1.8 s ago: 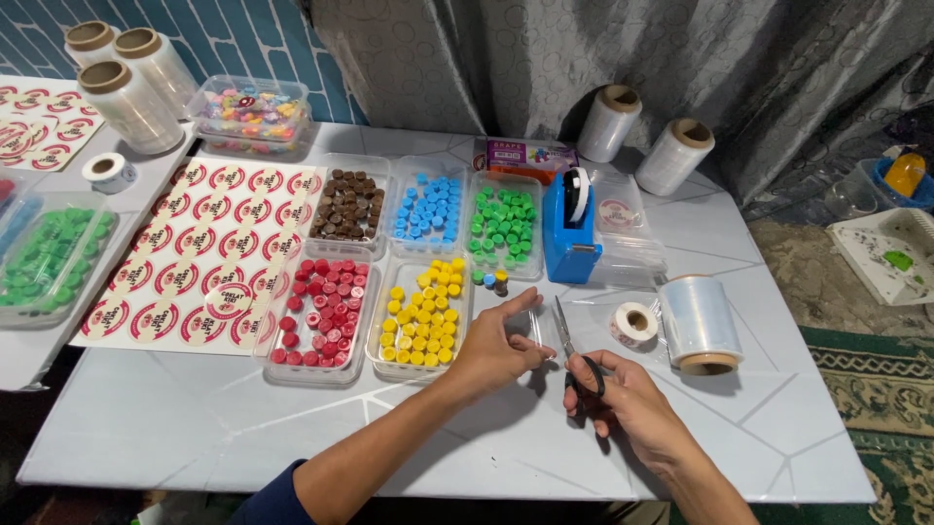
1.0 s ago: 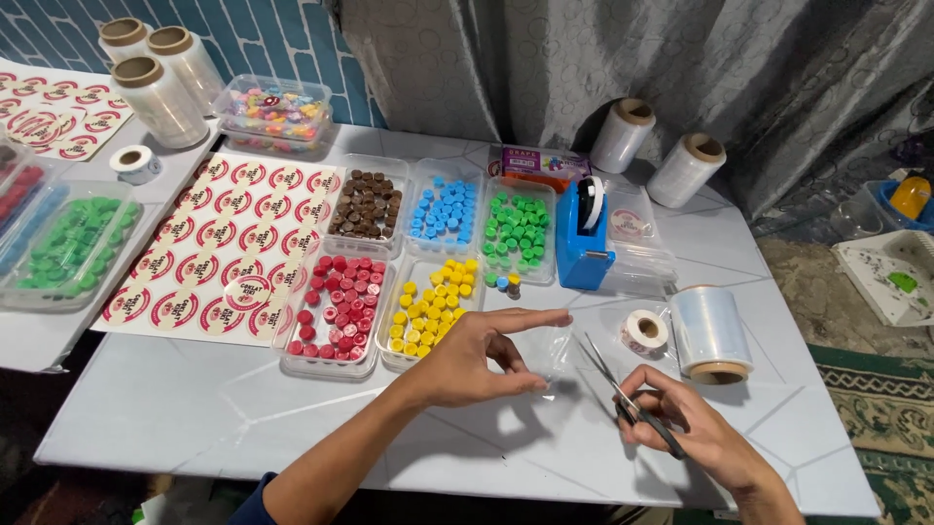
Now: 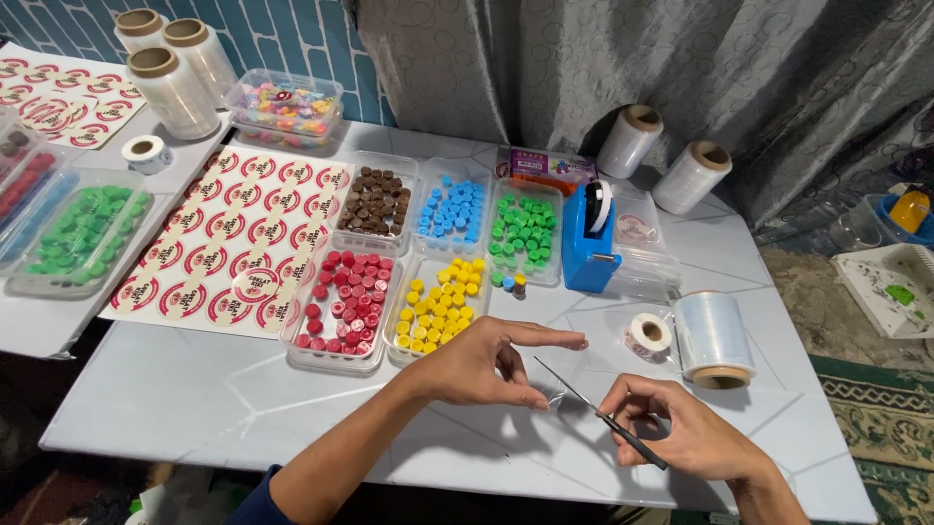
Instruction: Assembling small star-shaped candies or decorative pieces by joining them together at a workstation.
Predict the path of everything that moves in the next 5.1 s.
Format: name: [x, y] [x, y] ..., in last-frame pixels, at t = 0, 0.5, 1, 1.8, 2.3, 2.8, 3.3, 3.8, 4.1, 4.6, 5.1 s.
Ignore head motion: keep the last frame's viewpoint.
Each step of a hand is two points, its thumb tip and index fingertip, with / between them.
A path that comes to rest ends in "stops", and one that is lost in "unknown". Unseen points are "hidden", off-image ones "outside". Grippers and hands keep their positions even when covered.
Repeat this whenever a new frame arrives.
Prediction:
black-handled scissors: [604, 417] [592, 416] [573, 426] [564, 424] stops
small piece of clear plastic film: [565, 375] [561, 367] [557, 360] [531, 333] [529, 318] [523, 324] [521, 329] [536, 311] [535, 305] [523, 289] [422, 233]
left hand: [546, 409]/[582, 339] [544, 405]/[578, 332] [540, 402]/[574, 324] [518, 376]/[540, 292] [515, 362]/[531, 277] [517, 361]/[535, 274] [520, 355]/[532, 276] [535, 334]/[540, 267] [536, 321]/[546, 289] [505, 298]/[518, 273] [422, 249]/[426, 215]
right hand: [604, 454]/[605, 423] [601, 439]/[594, 423] [591, 454]/[576, 418] [564, 315]/[572, 283] [543, 316]/[542, 291] [521, 337]/[521, 305] [528, 328]/[531, 295] [541, 308]/[551, 278] [544, 302]/[553, 277] [543, 306]/[549, 282] [564, 289]/[566, 271]

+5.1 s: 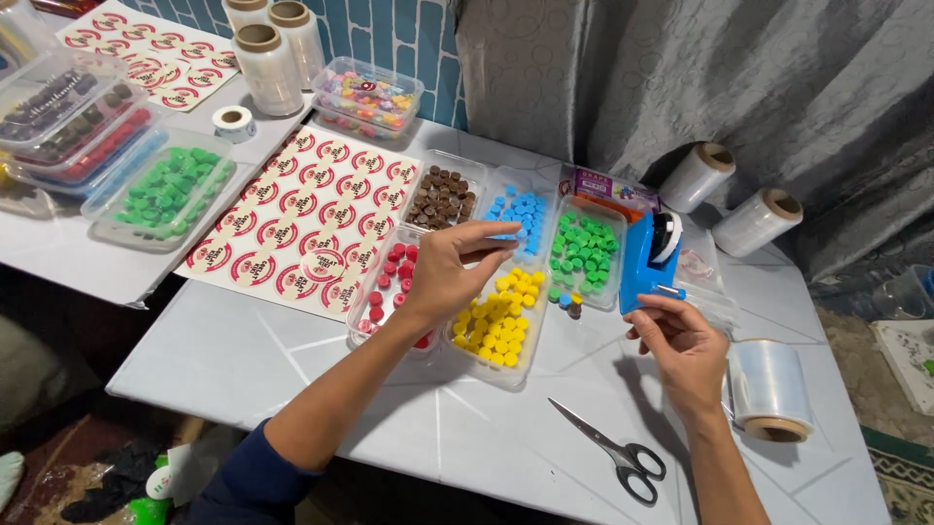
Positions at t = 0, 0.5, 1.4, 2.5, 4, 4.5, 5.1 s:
small piece of clear plastic film: [511, 239] [492, 224] [458, 206] [474, 216] [568, 317] stops
small red candy: hidden hidden hidden [481, 289] [566, 325] stops
left hand: [507, 255]/[519, 222] [492, 240]/[502, 208] [468, 219]/[467, 180] [481, 232]/[486, 187] [570, 326]/[584, 301] [575, 317]/[576, 271] [573, 327]/[575, 314]
right hand: [637, 315]/[641, 298] [565, 286]/[562, 273] [429, 311]/[422, 282] [479, 297]/[476, 282] [567, 333]/[581, 293] [578, 332]/[587, 291] [573, 335]/[575, 301]

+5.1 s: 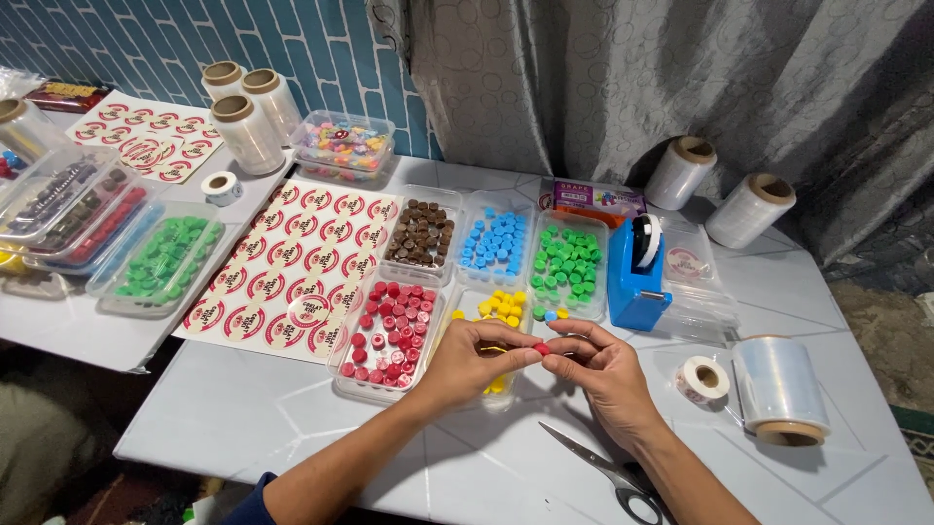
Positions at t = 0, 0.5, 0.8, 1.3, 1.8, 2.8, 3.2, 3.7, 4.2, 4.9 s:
small red candy: [541, 349] [541, 352] [539, 351] [536, 356] [530, 355] [527, 338] stops
left hand: [539, 355]/[542, 341] [541, 361]/[543, 351] [541, 360]/[543, 346] [538, 361]/[539, 334] [535, 358]/[537, 333] [529, 343]/[534, 320] [532, 339]/[535, 322] [524, 335]/[528, 318] [528, 335]/[532, 321] [527, 338]/[533, 302]
right hand: [546, 361]/[549, 324] [541, 361]/[535, 343] [545, 358]/[536, 344] [547, 351]/[539, 348] [544, 353]/[542, 357] [533, 353]/[538, 345] [537, 368]/[533, 342] [514, 374]/[529, 337] [525, 359]/[530, 350] [532, 347]/[534, 343]

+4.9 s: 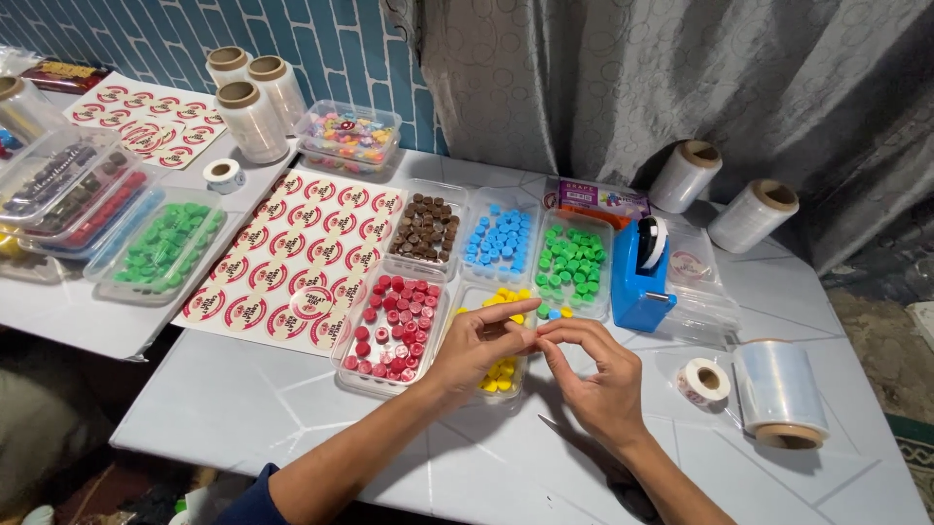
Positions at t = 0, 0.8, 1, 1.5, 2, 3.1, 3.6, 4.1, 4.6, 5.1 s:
small piece of clear plastic film: [534, 340] [534, 342] [534, 345] [541, 341] [544, 342] [548, 377] [538, 357] [533, 337] stops
small red candy: [534, 340] [534, 340] [534, 343] [542, 340] [544, 341] [548, 377] [538, 357] [533, 337] stops
left hand: [534, 336]/[539, 300] [540, 350]/[540, 305] [538, 353]/[540, 303] [543, 349]/[534, 301] [545, 350]/[543, 301] [549, 389]/[559, 316] [541, 359]/[549, 325] [529, 331]/[540, 312] [532, 335]/[538, 310] [542, 345]/[547, 315]
right hand: [539, 345]/[541, 341] [542, 345]/[543, 346] [540, 346]/[547, 341] [547, 346]/[556, 330] [552, 348]/[563, 330] [552, 374]/[545, 370] [542, 353]/[543, 348] [559, 374]/[534, 332] [535, 376]/[550, 317] [540, 349]/[543, 328]

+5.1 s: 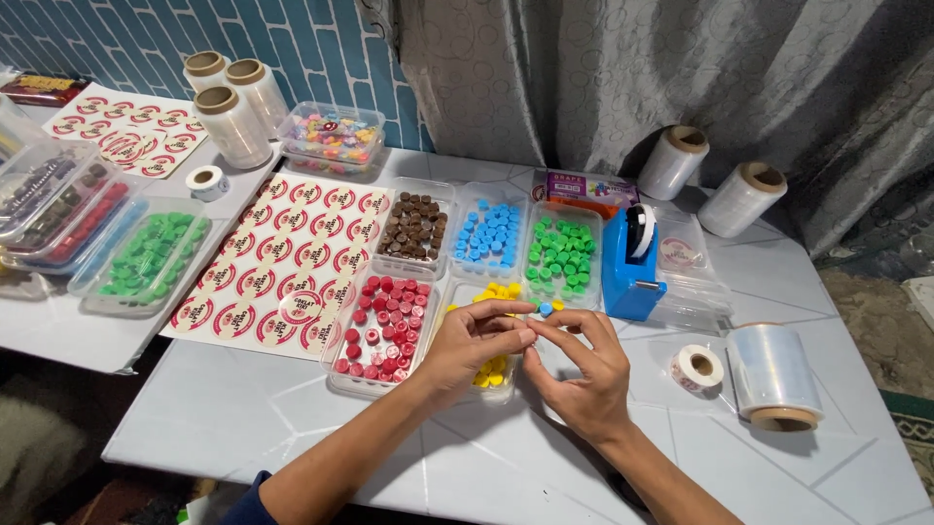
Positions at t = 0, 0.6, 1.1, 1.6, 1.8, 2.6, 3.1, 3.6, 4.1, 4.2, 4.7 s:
small piece of clear plastic film: [527, 331] [534, 340] [537, 340] [532, 333] [531, 333] [531, 328] [534, 328] [529, 320] [533, 327] [534, 330] [539, 348]
small red candy: [527, 331] [534, 340] [537, 340] [532, 333] [531, 333] [531, 328] [534, 328] [529, 320] [533, 327] [534, 330] [539, 348]
left hand: [530, 339]/[535, 308] [529, 342]/[539, 324] [536, 346]/[535, 338] [531, 336]/[528, 330] [525, 328]/[519, 326] [535, 338]/[526, 324] [531, 335]/[523, 333] [528, 325]/[525, 318] [525, 330]/[527, 299] [526, 332]/[531, 299] [535, 351]/[543, 316]
right hand: [528, 343]/[530, 322] [537, 350]/[535, 329] [544, 343]/[541, 341] [541, 336]/[538, 335] [540, 335]/[528, 330] [539, 332]/[538, 323] [543, 334]/[538, 333] [534, 339]/[531, 322] [547, 353]/[542, 314] [540, 357]/[549, 296] [534, 356]/[527, 327]

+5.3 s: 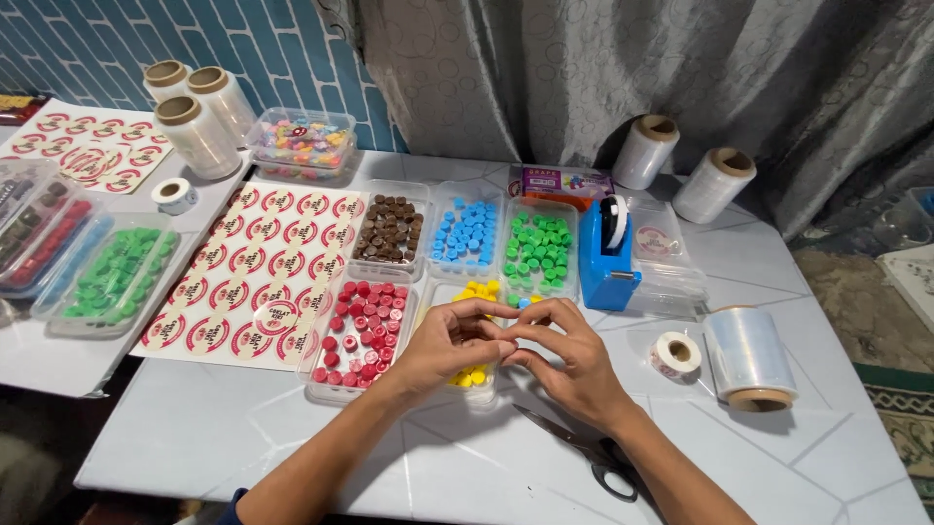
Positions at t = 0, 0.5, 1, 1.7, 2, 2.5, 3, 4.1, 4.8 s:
short strip of clear tape: hidden hidden [617, 262] [618, 276] [619, 281] [578, 289] [509, 320] [515, 315] [506, 328]
left hand: [513, 355]/[517, 315] [509, 341]/[511, 325] [506, 345]/[507, 329] [504, 339]/[504, 323] [501, 338]/[502, 321] [502, 331]/[503, 316] [507, 337]/[503, 314] [504, 342]/[494, 319] [503, 341]/[491, 321]
right hand: [507, 352]/[501, 334] [631, 265]/[637, 258] [618, 263]/[620, 262] [619, 282]/[642, 274] [620, 292]/[642, 285] [578, 294]/[583, 280] [511, 323]/[514, 302] [521, 319]/[520, 313] [504, 335]/[533, 310]

